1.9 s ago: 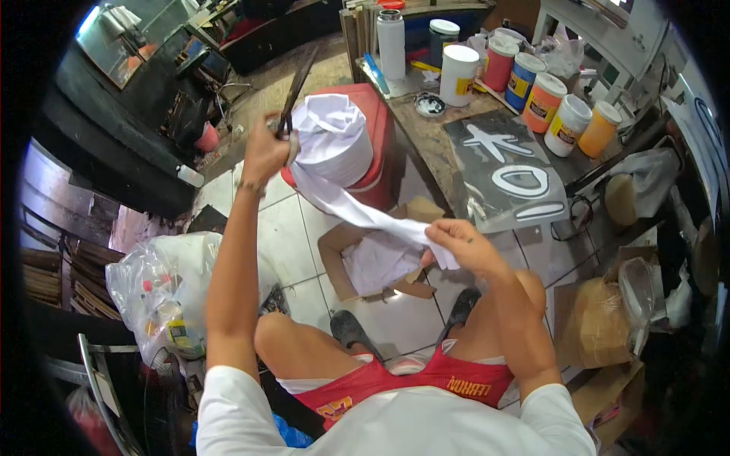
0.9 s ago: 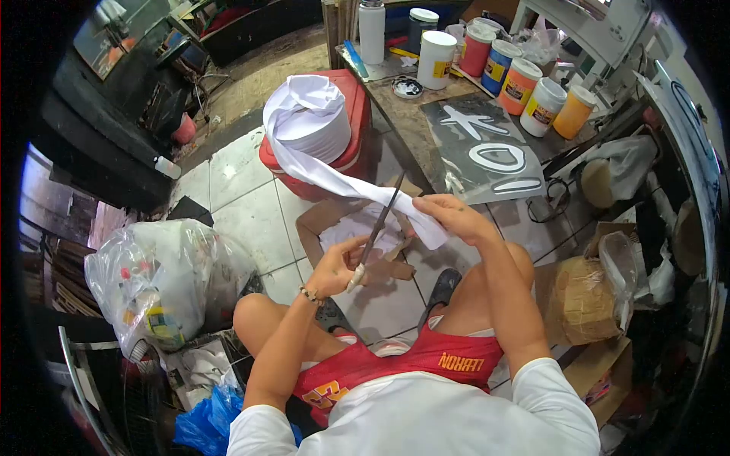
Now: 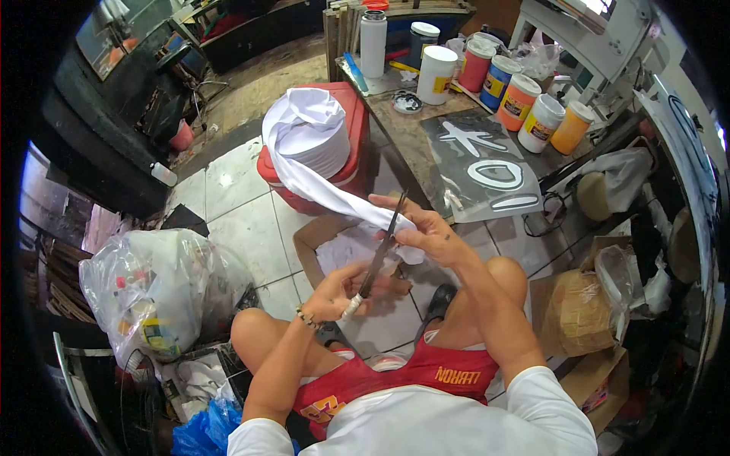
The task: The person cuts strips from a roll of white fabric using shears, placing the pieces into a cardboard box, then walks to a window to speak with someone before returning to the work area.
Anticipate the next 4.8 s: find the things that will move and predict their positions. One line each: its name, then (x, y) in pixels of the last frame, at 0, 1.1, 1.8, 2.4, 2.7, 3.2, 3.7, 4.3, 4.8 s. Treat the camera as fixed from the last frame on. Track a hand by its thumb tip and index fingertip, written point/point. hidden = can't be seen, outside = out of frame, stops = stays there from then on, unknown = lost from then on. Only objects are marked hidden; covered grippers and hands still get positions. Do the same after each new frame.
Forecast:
large metal shears: (378, 258) (334, 242) (371, 269) (361, 256) (367, 256) (364, 261) (366, 259) (305, 225) (367, 257)
white fabric strip: (348, 205) (334, 186) (356, 182) (358, 203) (358, 201) (343, 206) (341, 202) (342, 187) (366, 186)
left hand: (372, 307)/(380, 263) (351, 274)/(341, 241) (370, 309)/(372, 271) (359, 293)/(362, 254) (361, 297)/(369, 264) (366, 307)/(377, 259) (366, 298)/(369, 258) (332, 268)/(321, 231) (370, 301)/(371, 259)
right hand: (399, 234)/(380, 215) (370, 241)/(368, 228) (414, 191)/(423, 179) (400, 237)/(392, 210) (393, 228)/(390, 229) (379, 239)/(360, 229) (379, 236)/(361, 227) (354, 235)/(362, 220) (412, 210)/(417, 197)

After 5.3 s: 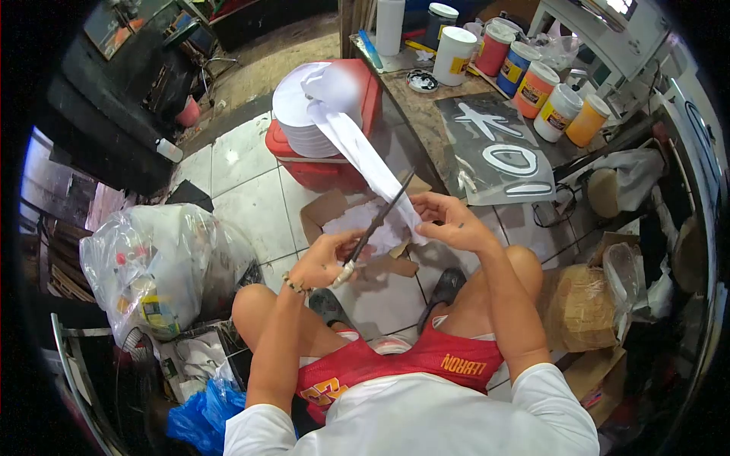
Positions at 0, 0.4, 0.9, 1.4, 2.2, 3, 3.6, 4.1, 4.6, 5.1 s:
large metal shears: (371, 230) (383, 233) (384, 240) (380, 237) (328, 204) (370, 214) (379, 225) (387, 231) (386, 231) (323, 188)
white fabric strip: (374, 171) (376, 169) (371, 166) (364, 173) (357, 155) (390, 173) (393, 174) (376, 161) (371, 156) (364, 155)
left hand: (360, 273)/(369, 230) (372, 281)/(382, 242) (372, 296)/(394, 240) (375, 289)/(386, 235) (350, 251)/(338, 206) (366, 260)/(372, 212) (363, 267)/(377, 231) (375, 284)/(394, 239) (383, 275)/(394, 236) (347, 231)/(341, 190)
right hand: (415, 227)/(405, 201) (407, 211)/(407, 212) (414, 224)/(394, 212) (401, 224)/(380, 208) (368, 210)/(380, 194) (425, 214)/(428, 175) (409, 206)/(403, 202) (412, 210)/(392, 194) (406, 208)/(388, 197) (365, 220)/(367, 201)

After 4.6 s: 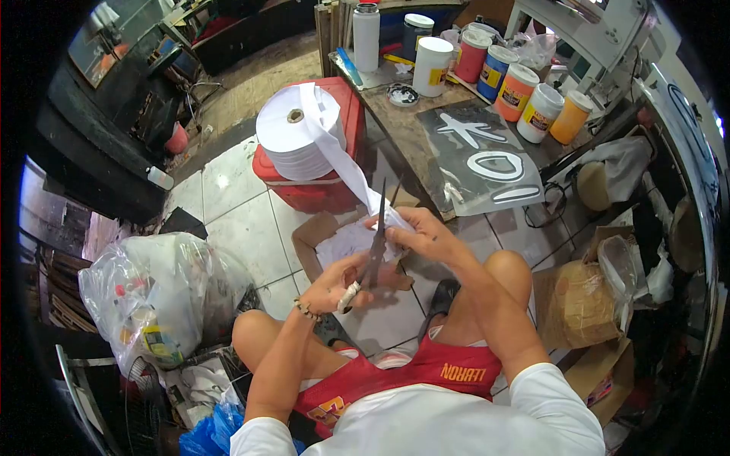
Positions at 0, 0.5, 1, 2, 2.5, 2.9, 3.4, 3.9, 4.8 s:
large metal shears: (374, 251) (309, 215) (368, 269) (377, 253) (382, 254) (382, 255) (378, 253) (366, 257) (326, 239)
white fabric strip: (354, 179) (348, 177) (370, 201) (368, 202) (375, 197) (355, 191) (356, 191) (352, 190) (347, 187)
left hand: (375, 295)/(383, 255) (335, 255)/(327, 214) (364, 307)/(372, 266) (373, 298)/(382, 252) (372, 299)/(385, 262) (375, 303)/(390, 264) (378, 290)/(385, 257) (370, 294)/(373, 253) (339, 268)/(332, 232)
right hand: (391, 228)/(373, 218) (354, 241)/(355, 222) (416, 177)/(428, 165) (402, 222)/(395, 220) (413, 218)/(401, 208) (404, 231)/(384, 217) (396, 231)/(381, 223) (385, 230)/(370, 222) (373, 206)/(386, 195)

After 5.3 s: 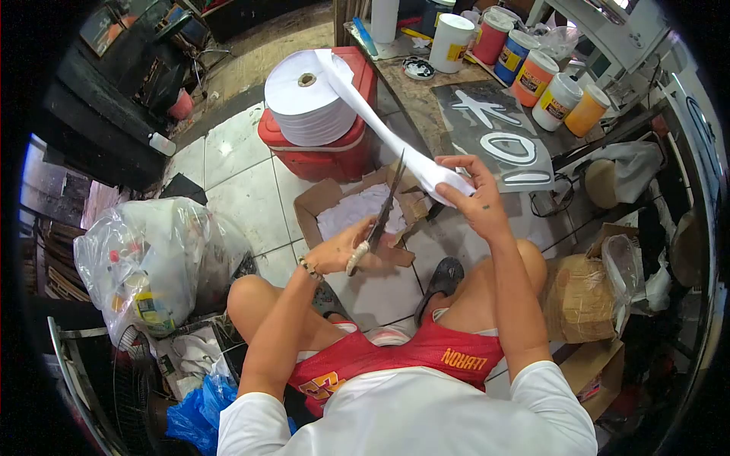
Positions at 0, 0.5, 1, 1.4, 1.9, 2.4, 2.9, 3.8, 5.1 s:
large metal shears: (379, 221) (383, 208) (386, 222) (385, 224) (384, 219) (317, 179) (340, 193) (395, 188) (405, 195)
white fabric strip: (401, 150) (401, 156) (401, 152) (380, 152) (377, 151) (370, 144) (390, 139) (417, 144) (405, 138)
left hand: (380, 267)/(389, 223) (371, 253)/(381, 210) (372, 266)/(386, 229) (377, 273)/(393, 222) (381, 266)/(391, 220) (340, 220)/(332, 185) (355, 231)/(346, 194) (388, 225)/(402, 186) (387, 248)/(401, 206)
right hand: (439, 184)/(446, 160) (428, 205)/(427, 174) (428, 191)/(416, 177) (413, 205)/(391, 180) (403, 211)/(383, 192) (357, 203)/(367, 185) (424, 171)/(437, 144) (460, 176)/(464, 159) (438, 175)/(423, 154)

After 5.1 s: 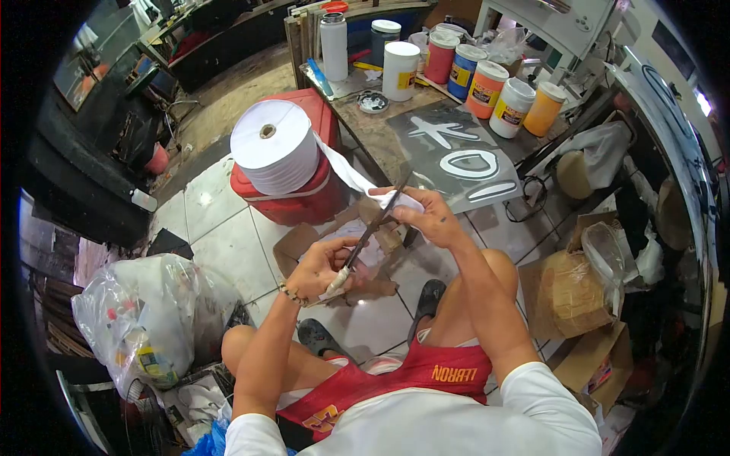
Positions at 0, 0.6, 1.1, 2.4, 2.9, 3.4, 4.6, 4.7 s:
large metal shears: (368, 233) (324, 213) (307, 219) (352, 241) (358, 244) (359, 239) (355, 237) (350, 234)
white fabric strip: (357, 180) (342, 191) (346, 188) (367, 189) (344, 188) (348, 191) (378, 166) (380, 157)
left hand: (357, 284)/(367, 243) (328, 255)/(325, 215) (318, 256)/(314, 218) (348, 278)/(358, 241) (357, 287)/(368, 235) (363, 280)/(367, 240) (354, 280)/(361, 242) (352, 278)/(357, 239)
right hand: (393, 210)/(377, 193) (345, 244)/(348, 232) (372, 195)/(381, 190) (387, 204)/(382, 208) (378, 220)/(360, 196) (374, 225)/(361, 209) (428, 173)/(445, 158) (439, 162)/(452, 148)

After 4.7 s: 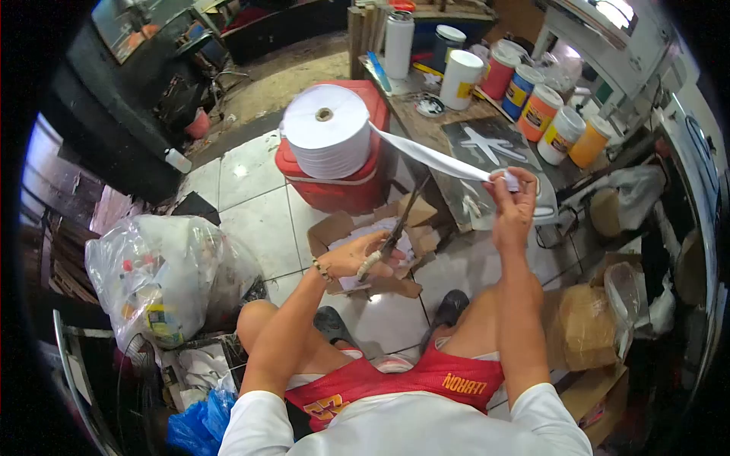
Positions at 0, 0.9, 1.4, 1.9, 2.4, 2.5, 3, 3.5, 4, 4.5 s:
large metal shears: (396, 230) (406, 238) (400, 236) (407, 240) (409, 237) (406, 243) (355, 201) (380, 243) (399, 228) (402, 234)
white fabric strip: (439, 161) (427, 195) (423, 196) (415, 187) (412, 178) (408, 177) (388, 185) (408, 179) (428, 194) (425, 191)
left hand: (390, 273)/(400, 236) (389, 280)/(408, 238) (380, 278)/(400, 244) (386, 286)/(408, 251) (394, 280)/(411, 248) (398, 281)/(413, 246) (366, 236)/(367, 198) (369, 281)/(386, 247) (390, 265)/(406, 230) (390, 273)/(407, 238)
right hand: (495, 176)/(509, 165) (461, 247)/(472, 229) (451, 220)/(442, 210) (448, 214)/(432, 190) (438, 212)/(422, 194) (435, 216)/(419, 199) (380, 239)/(382, 220) (447, 189)/(465, 188) (453, 232)/(463, 208) (443, 210)/(435, 207)

